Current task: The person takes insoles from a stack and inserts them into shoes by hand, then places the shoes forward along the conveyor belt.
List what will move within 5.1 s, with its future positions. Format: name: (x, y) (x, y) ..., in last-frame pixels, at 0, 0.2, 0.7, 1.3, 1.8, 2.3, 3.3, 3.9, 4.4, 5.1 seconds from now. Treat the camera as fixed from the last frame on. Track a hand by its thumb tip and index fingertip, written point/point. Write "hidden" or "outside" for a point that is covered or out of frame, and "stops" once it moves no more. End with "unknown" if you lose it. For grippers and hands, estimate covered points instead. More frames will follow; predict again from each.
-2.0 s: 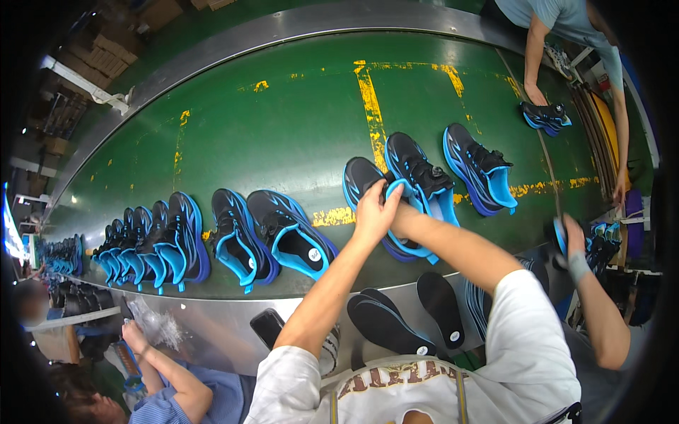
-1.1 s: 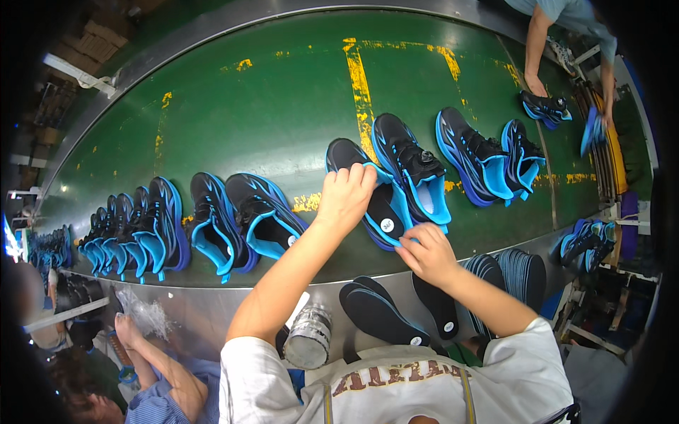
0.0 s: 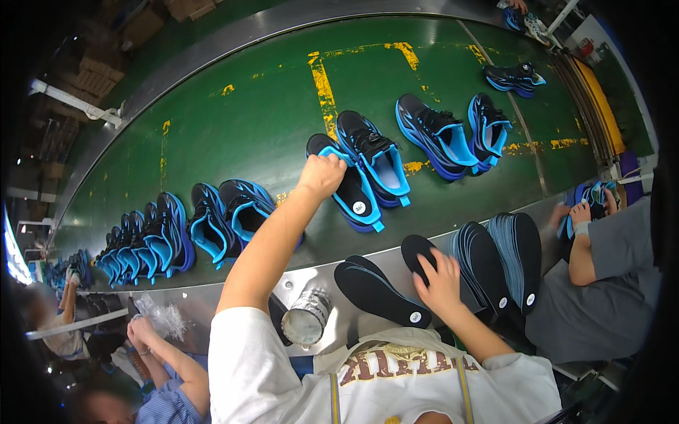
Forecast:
black and blue sneaker: (373, 158) (373, 158) (373, 158) (387, 169) (388, 171) (382, 171) (387, 173) (382, 168) stops
black insole with blue underside: (426, 267) (431, 270) (454, 250) (417, 190) (398, 171) (390, 174) (402, 180) (398, 180) (395, 171) (395, 171)
black insole with blue underside: (380, 296) (380, 296) (380, 296) (380, 296) (380, 296) (380, 296) (380, 296) (380, 296) (405, 284) (453, 238)
left hand: (333, 174)/(333, 167) (330, 176)/(329, 170) (317, 178)/(313, 191) (386, 139)/(371, 142) (389, 139)/(371, 154) (385, 142)/(369, 157) (384, 175)/(380, 164) (379, 163)/(375, 162) (356, 121)/(365, 125) (446, 127)/(431, 108)
right hand: (418, 278)/(420, 258) (431, 298)/(440, 277) (456, 283)/(467, 270) (413, 185)/(414, 185) (413, 196)/(415, 192) (398, 190)/(401, 187) (424, 223)/(426, 214) (409, 214)/(411, 210) (420, 309)/(414, 280) (486, 270)/(487, 252)

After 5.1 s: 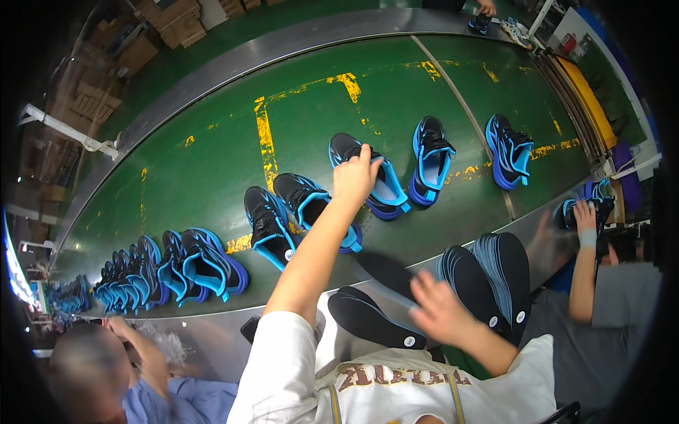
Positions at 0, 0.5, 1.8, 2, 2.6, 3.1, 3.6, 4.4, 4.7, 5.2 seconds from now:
black and blue sneaker: (371, 178) (379, 196) (377, 198) (377, 198) (383, 198) (381, 199) (383, 198) (381, 197) (388, 198) (376, 196)
black insole with blue underside: (395, 278) (396, 203) (414, 308) stops
black insole with blue underside: (475, 289) (475, 289) (478, 272) (480, 261) (388, 198) (388, 202) (391, 200) (389, 210) (402, 217) (387, 203)
left hand: (380, 164)/(363, 146) (368, 156)/(360, 177) (345, 168)/(344, 180) (362, 185)/(347, 189) (382, 164)/(372, 174) (379, 170)/(365, 186) (382, 172)/(369, 187) (383, 186)/(368, 176) (394, 201)/(386, 192) (373, 186)/(362, 179)
right hand: (416, 317)/(415, 299) (412, 220)/(414, 219) (488, 317)/(503, 304) (484, 286)/(498, 263) (396, 216)/(397, 214) (401, 226)/(403, 222) (390, 219)/(393, 217) (410, 246)/(414, 238) (425, 263)/(424, 255) (393, 250)/(379, 215)

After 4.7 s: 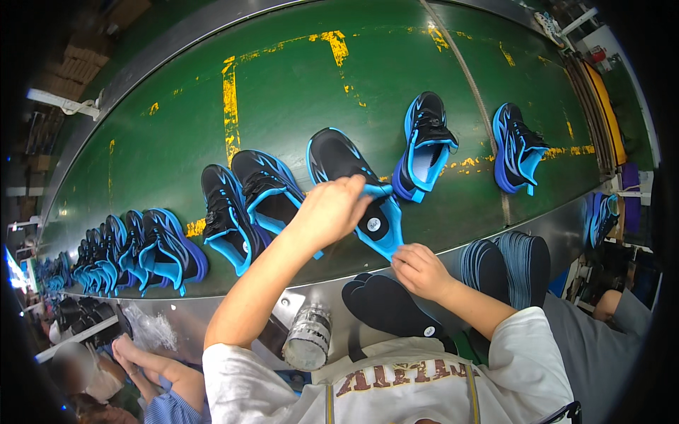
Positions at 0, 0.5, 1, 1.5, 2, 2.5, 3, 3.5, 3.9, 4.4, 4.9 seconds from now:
black and blue sneaker: (359, 191) (344, 184) (351, 193) stops
black and blue sneaker: (424, 146) (424, 146) (418, 148) (429, 172) (429, 172) (421, 170) (420, 171) (419, 172) (419, 168) (421, 169) (414, 166)
black insole with blue underside: (373, 217) (355, 197) (382, 218) stops
black insole with blue underside: (538, 270) (538, 270) (538, 270) (545, 270) (467, 201) (430, 179) (424, 171) (420, 176) (431, 178) (433, 182) (425, 181)
left hand: (365, 198)/(355, 185) (342, 174)/(329, 165) (425, 133)/(418, 111) (429, 144)/(408, 140) (427, 140)/(408, 148) (430, 155)/(408, 150) (427, 152)/(406, 140) (416, 156)/(418, 149) (409, 159)/(409, 151) (407, 165)/(405, 159) (399, 156)/(394, 151)
right hand: (396, 269)/(396, 261) (361, 248)/(349, 204) (479, 270)/(488, 246) (540, 299)/(559, 269) (463, 199)/(462, 198) (438, 208)/(440, 197) (424, 190)/(424, 186) (429, 199)/(427, 196) (432, 217)/(435, 209) (439, 228)/(440, 221) (418, 230)/(409, 187)

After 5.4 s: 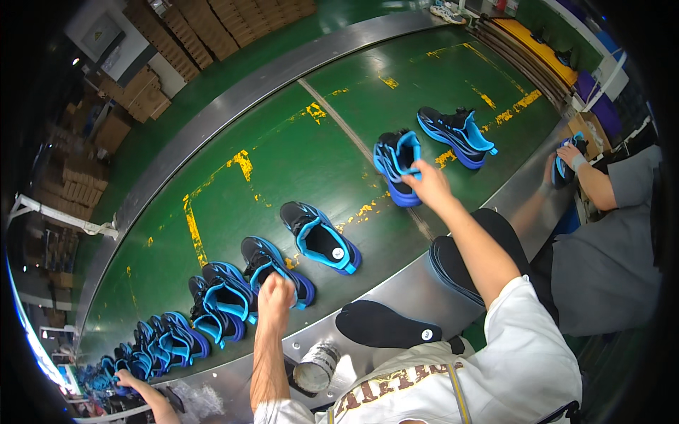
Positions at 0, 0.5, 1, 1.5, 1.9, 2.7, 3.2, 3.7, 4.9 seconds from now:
black and blue sneaker: (276, 270) (276, 270) (276, 270) (276, 270) (276, 270) (276, 270) (291, 269) (284, 268) (284, 268)
black and blue sneaker: (399, 167) (359, 207) (356, 215) (356, 215) (356, 215) (356, 215) (356, 215) (356, 215) (362, 210)
black insole with blue underside: (387, 325) (387, 325) (387, 325) (387, 325) (387, 325) (387, 325) (387, 325) (419, 302) (374, 213)
black insole with blue underside: (279, 285) (279, 285) (279, 285) (279, 285) (279, 285) (279, 285) (293, 282) hidden (289, 287)
left hand: (283, 278)/(284, 291) (325, 360)/(322, 359) (334, 357)/(323, 347) (339, 350)/(321, 340) (337, 345)/(311, 334) (364, 343)/(338, 330) (276, 262)/(270, 247) (311, 231)/(305, 218) (362, 200)/(343, 191)
right hand: (403, 180)/(412, 170) (379, 243)/(386, 226) (405, 340)/(391, 316) (408, 335)/(394, 320) (410, 332)/(398, 316) (418, 328)/(407, 311) (425, 327)/(414, 309) (442, 322)/(436, 295) (388, 228)/(388, 218)

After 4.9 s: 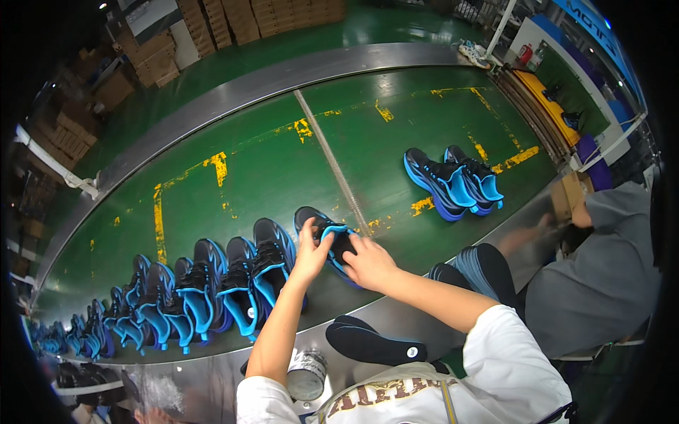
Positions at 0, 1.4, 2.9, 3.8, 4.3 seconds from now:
black and blue sneaker: (331, 244) (338, 243) (286, 265) stops
black and blue sneaker: (437, 183) (437, 183) (427, 197) (497, 181) (497, 181)
left hand: (334, 233)/(317, 218) (340, 240)/(335, 225) (314, 303)/(308, 310) (364, 319)/(356, 318) (367, 330)/(357, 327)
right hand: (353, 267)/(356, 256) (358, 280)/(363, 267) (433, 224)/(431, 218) (426, 346)/(421, 327) (407, 344)/(398, 328)

